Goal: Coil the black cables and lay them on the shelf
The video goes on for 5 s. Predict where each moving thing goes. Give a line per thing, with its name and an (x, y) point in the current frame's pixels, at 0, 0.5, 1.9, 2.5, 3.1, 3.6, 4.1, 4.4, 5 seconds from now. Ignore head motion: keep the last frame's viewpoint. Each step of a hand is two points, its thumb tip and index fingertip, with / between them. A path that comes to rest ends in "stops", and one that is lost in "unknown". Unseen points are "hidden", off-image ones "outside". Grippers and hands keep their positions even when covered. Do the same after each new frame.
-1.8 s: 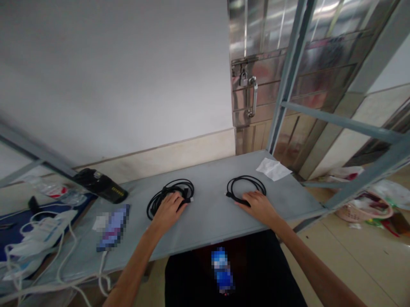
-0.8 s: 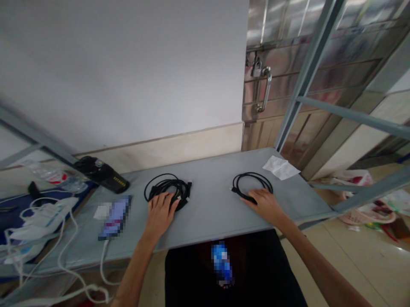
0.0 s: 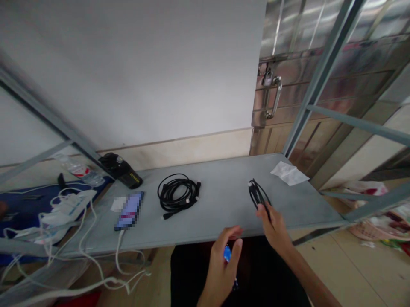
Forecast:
black cable: (259, 198) (227, 235) (255, 257) (237, 236) (221, 260) (187, 199) (173, 194) (188, 193) (240, 187)
black cable: (178, 194) (178, 194) (178, 194) (178, 194) (178, 194) (178, 194) (176, 195) (190, 196) (240, 189)
left hand: (238, 239)/(241, 229) (223, 255)/(216, 233) (117, 241)/(120, 234) (172, 250)/(175, 241) (217, 263)/(220, 245) (170, 206)/(173, 200) (165, 197)/(164, 197) (180, 196)/(176, 195) (226, 194)/(222, 183)
right hand: (258, 205)/(256, 212) (232, 245)/(220, 241) unknown

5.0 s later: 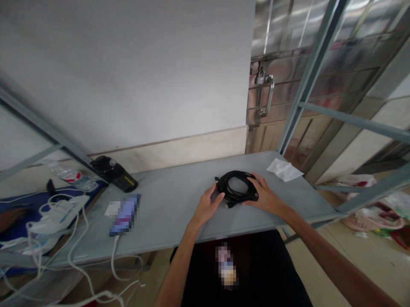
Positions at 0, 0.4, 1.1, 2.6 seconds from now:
black cable: (237, 187) (239, 186) (239, 186) (235, 176)
left hand: (223, 194)/(219, 183) (182, 205)/(182, 201) (170, 207)/(173, 206) (166, 209)/(173, 208)
right hand: (244, 202)/(247, 179) (266, 195)/(271, 180) (266, 195)/(270, 184) (239, 169)/(241, 173)

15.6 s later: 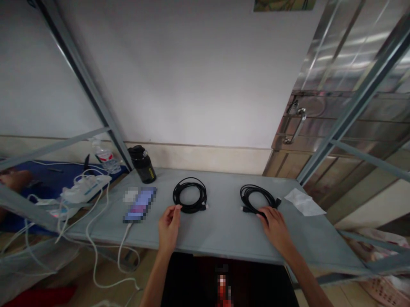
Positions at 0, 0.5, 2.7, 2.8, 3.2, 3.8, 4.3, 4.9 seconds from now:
black cable: (259, 199) (270, 197) (254, 248) (245, 254) (236, 254) (256, 252) (255, 242) (236, 225)
left hand: (181, 206)/(182, 209) (181, 206)/(182, 209) (178, 238)/(184, 233) (195, 243)/(203, 236) (229, 243)/(235, 236) (244, 245)/(245, 240) (255, 242)/(254, 235) (232, 224)/(228, 224)
right hand: (259, 215)/(258, 212) (283, 201)/(280, 205) (365, 282)/(332, 269) (299, 278)/(282, 261) (246, 279)/(238, 279) (260, 267)/(252, 257) (259, 274)/(257, 254) (243, 253)/(250, 264)

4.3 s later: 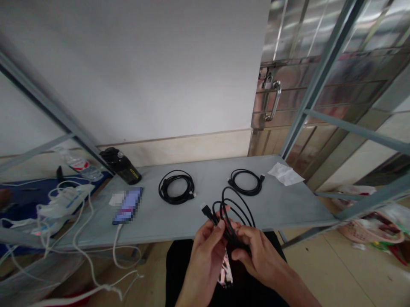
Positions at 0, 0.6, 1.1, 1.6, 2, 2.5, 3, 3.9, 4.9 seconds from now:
black cable: (231, 220) (217, 208) (194, 194) (174, 186) stops
black cable: (246, 182) (246, 182) (246, 182) (246, 182) (246, 182) (246, 182) (250, 185) (223, 200) (257, 175)
left hand: (225, 221)/(228, 214) (207, 208)/(207, 209) (186, 195)/(185, 201) (171, 186)/(171, 191) (176, 193)/(155, 187) (185, 198)/(185, 191) (204, 205)/(205, 202) (210, 205)/(217, 209) (201, 204)/(210, 205)
right hand: (232, 247)/(231, 230) (225, 231)/(232, 238) (217, 198)/(210, 192) (242, 198)/(245, 189) (242, 197)/(247, 196) (243, 195)/(248, 197) (242, 197)/(247, 197) (213, 219)/(213, 215) unknown

